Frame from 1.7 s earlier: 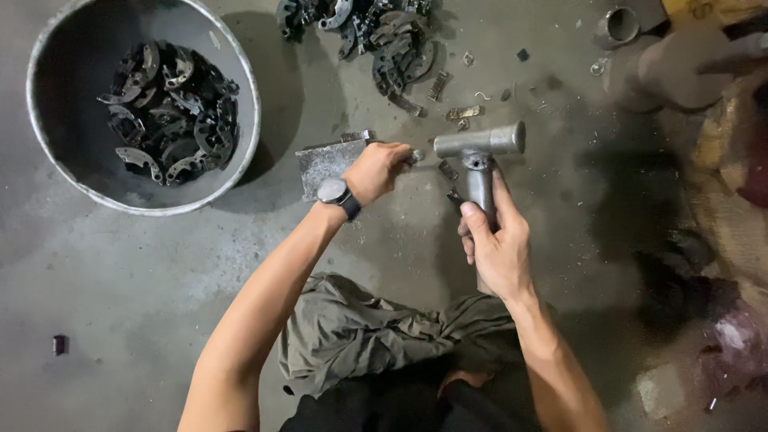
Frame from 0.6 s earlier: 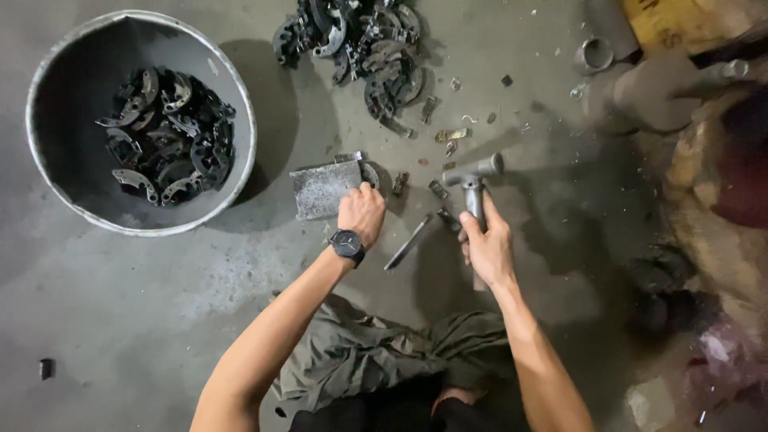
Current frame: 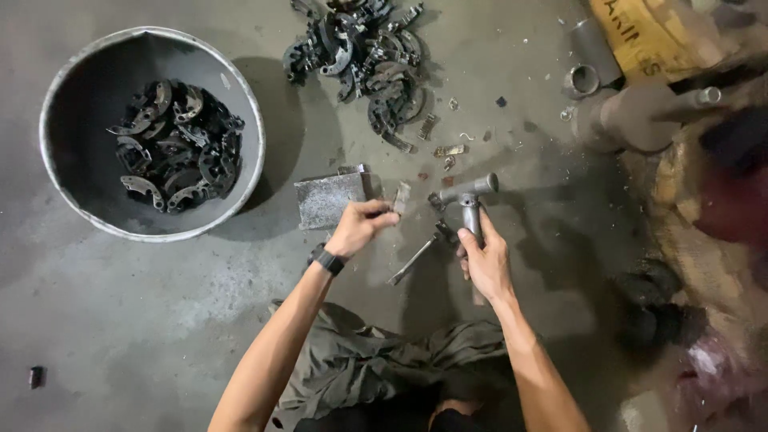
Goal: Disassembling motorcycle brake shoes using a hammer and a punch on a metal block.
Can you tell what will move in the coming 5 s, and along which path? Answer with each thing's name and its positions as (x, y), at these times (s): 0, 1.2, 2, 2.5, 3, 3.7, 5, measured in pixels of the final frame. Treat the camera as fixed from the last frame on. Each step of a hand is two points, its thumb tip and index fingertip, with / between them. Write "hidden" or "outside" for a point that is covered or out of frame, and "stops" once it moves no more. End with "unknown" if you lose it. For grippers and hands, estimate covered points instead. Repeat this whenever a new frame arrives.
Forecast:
steel T-shaped hammer: (470, 214) (438, 217) (441, 211) (440, 218) (432, 221) (477, 214) (445, 215)
rectangular metal block: (331, 200) (331, 200) (331, 200) (331, 200) (331, 200) (384, 195) (385, 198)
curved dark brake shoe: hidden hidden (360, 149) (327, 179) (210, 179) hidden hidden
curved dark brake shoe: (378, 115) (378, 115) (378, 115) (378, 115) (378, 115) (378, 115) (381, 202)
left hand: (393, 218)/(394, 208) (330, 162)/(325, 148) (356, 156)/(366, 154) (321, 191)/(327, 178) (212, 184)/(199, 151) (367, 228)/(365, 173) (359, 212)/(364, 195)
right hand: (461, 234)/(472, 204) (432, 242)/(439, 211) (435, 239)/(445, 209) (436, 251)/(444, 215) (427, 252)/(437, 214) (470, 237)/(481, 205) (439, 244)/(451, 210)

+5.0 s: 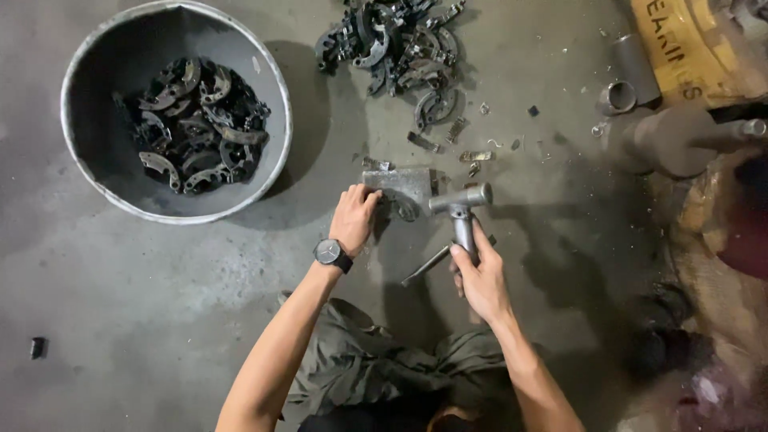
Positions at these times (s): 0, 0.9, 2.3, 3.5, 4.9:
steel T-shaped hammer: (462, 222) (429, 208) (428, 209) (468, 207) (454, 214)
left hand: (372, 210)/(379, 193) (389, 215)/(380, 209) (387, 216)/(376, 212) (383, 213)/(375, 203) (399, 230)/(391, 222)
right hand: (454, 251)/(468, 217) (426, 224)/(435, 196) (428, 237)/(437, 203) (456, 235)/(473, 199) (446, 236)/(465, 209)

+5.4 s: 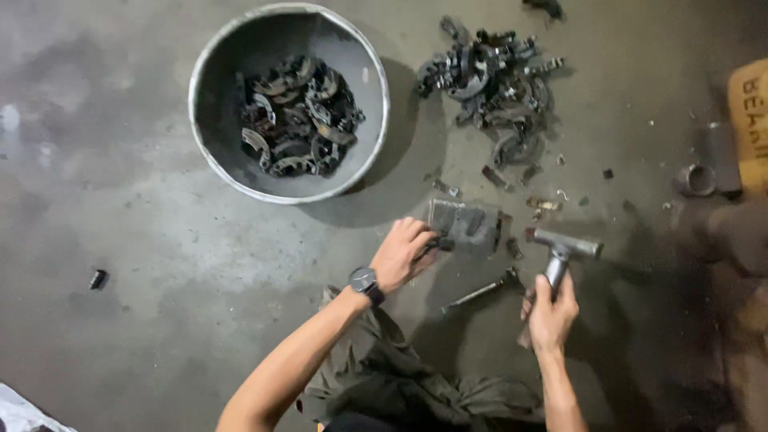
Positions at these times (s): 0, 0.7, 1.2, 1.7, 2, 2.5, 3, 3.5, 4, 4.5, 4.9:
steel T-shaped hammer: (557, 264) (530, 254) (494, 251) (510, 244) (542, 264) (532, 272) (539, 259) (527, 255) (532, 247) (534, 250) (524, 247)
curved dark brake shoe: (439, 244) (355, 81) (355, 81) (355, 81) (355, 81) (355, 81) (355, 81) (355, 81) hidden hidden hidden
curved dark brake shoe: hidden hidden (455, 81) (466, 218) (463, 224) (465, 228) (465, 229) (403, 210) hidden hidden hidden
curved silvery brake shoe: (470, 88) (470, 88) (470, 88) (470, 88) (470, 88) (470, 88) (470, 88) (470, 88) (470, 88) (470, 122) (464, 222)
left hand: (433, 256)/(435, 238) (435, 142)/(447, 110) (451, 108)/(455, 97) (462, 242)/(458, 225) (458, 248)/(458, 232) (459, 250)/(459, 233) (456, 252)/(459, 237) (397, 222)/(409, 198) (421, 167)/(430, 143) (462, 140)/(455, 133) (458, 244)/(455, 229)
right hand: (540, 278)/(549, 265) (515, 274)/(523, 255) (491, 273)/(509, 255) (501, 262)/(526, 238) (516, 270)/(540, 257) (507, 270)/(521, 260) (520, 261)/(534, 258) (509, 274)/(528, 247) (515, 266)/(529, 243) stops

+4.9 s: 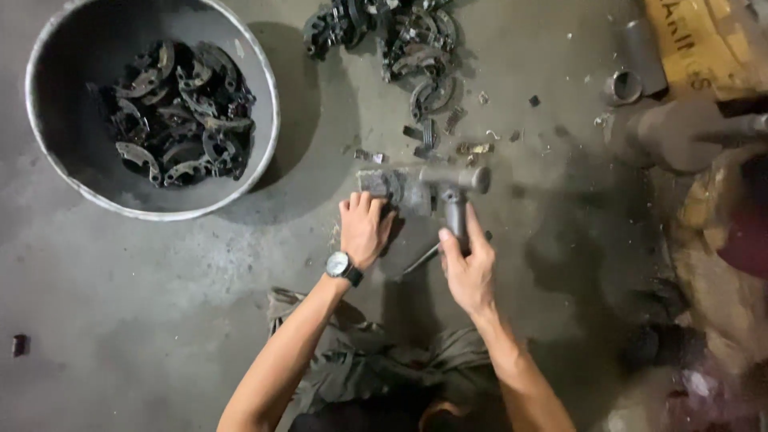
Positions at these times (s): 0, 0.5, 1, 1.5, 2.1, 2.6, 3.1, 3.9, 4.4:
steel T-shaped hammer: (454, 206) (435, 212) (452, 198) (459, 186) (467, 189) (439, 198) (442, 204) (463, 188) (455, 223)
curved silvery brake shoe: (389, 192) (391, 196) (395, 196) (395, 197) (388, 203) (216, 166) (167, 125) stops
curved dark brake shoe with holes: (317, 32) (317, 32) (317, 32) (317, 32) (317, 32) (317, 32) (317, 32) (361, 136) (394, 206)
rust-brown lining strip: hidden hidden hidden hidden (411, 196) (411, 196) (411, 196) (411, 196) (411, 181)
left hand: (392, 215)/(385, 201) (391, 217)/(383, 208) (393, 220)/(386, 207) (390, 224)/(386, 211) (379, 220)/(377, 209) (189, 210)/(188, 191) (305, 119)/(297, 73) (351, 150)/(343, 138) (377, 218)/(376, 206)
right hand: (445, 233)/(464, 200) (426, 235)/(445, 203) (439, 226)/(458, 195) (441, 212)/(464, 176) (454, 215)/(477, 177) (427, 227)/(437, 193) (430, 231)/(436, 203) (451, 208)/(464, 182) (445, 248)/(459, 216)

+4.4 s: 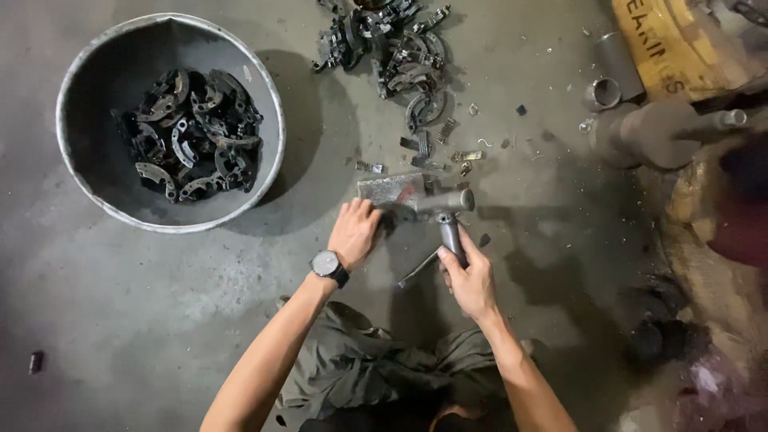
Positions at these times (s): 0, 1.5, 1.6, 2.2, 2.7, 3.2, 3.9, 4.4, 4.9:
steel T-shaped hammer: (449, 227) (425, 205) (449, 184) (519, 187) (449, 225) (444, 222) (428, 203) (430, 239) (454, 235)
curved dark brake shoe with holes: (391, 216) (398, 213) (399, 214) (400, 216) (374, 212) (158, 106) hidden hidden hidden
curved brake shoe with grooved lining: hidden hidden hidden hidden hidden hidden (372, 92) (381, 165) (394, 206)
rust-brown lining strip: (406, 192) (383, 140) stops
left hand: (376, 228)/(375, 216) (389, 220)/(380, 210) (390, 220)/(379, 214) (392, 221)/(378, 218) (374, 217)/(361, 214) (180, 140)/(97, 94) (365, 105)/(357, 115) (367, 182)/(374, 192) (372, 219)/(373, 209)
right hand: (441, 251)/(452, 221) (426, 232)/(437, 193) (443, 222)/(463, 171) (481, 217)/(508, 177) (441, 251)/(449, 221) (435, 250)/(443, 220) (422, 220)/(433, 197) (427, 262)/(439, 236) (445, 260)/(456, 232)

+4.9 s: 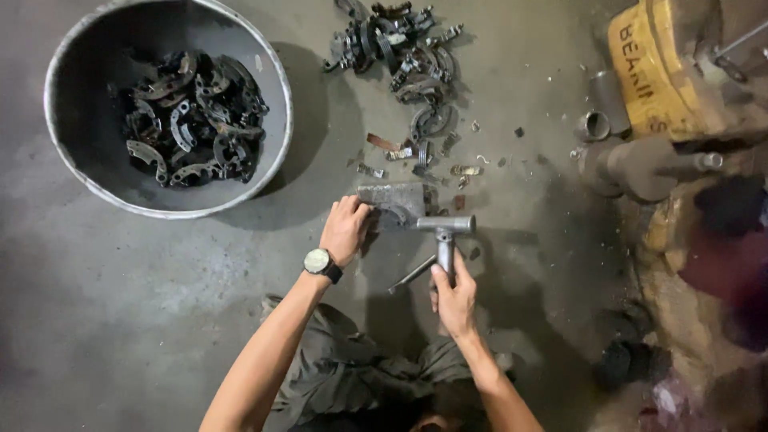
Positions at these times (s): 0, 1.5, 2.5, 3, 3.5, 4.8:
steel T-shaped hammer: (445, 246) (479, 216) (445, 225) (452, 228) (431, 230) (452, 236)
curved brake shoe with grooved lining: (389, 212) (391, 221) (385, 217) (375, 214) (357, 208) (406, 157)
left hand: (365, 224)/(368, 213) (381, 228)/(376, 219) (379, 224)/(371, 204) (359, 237)/(361, 178) (338, 213)/(352, 194) (384, 205)/(399, 172)
right hand: (435, 269)/(447, 243) (461, 241)/(494, 209) (440, 250)/(456, 219) (445, 253)/(452, 227) (425, 252)/(431, 229) (442, 257)/(447, 236)

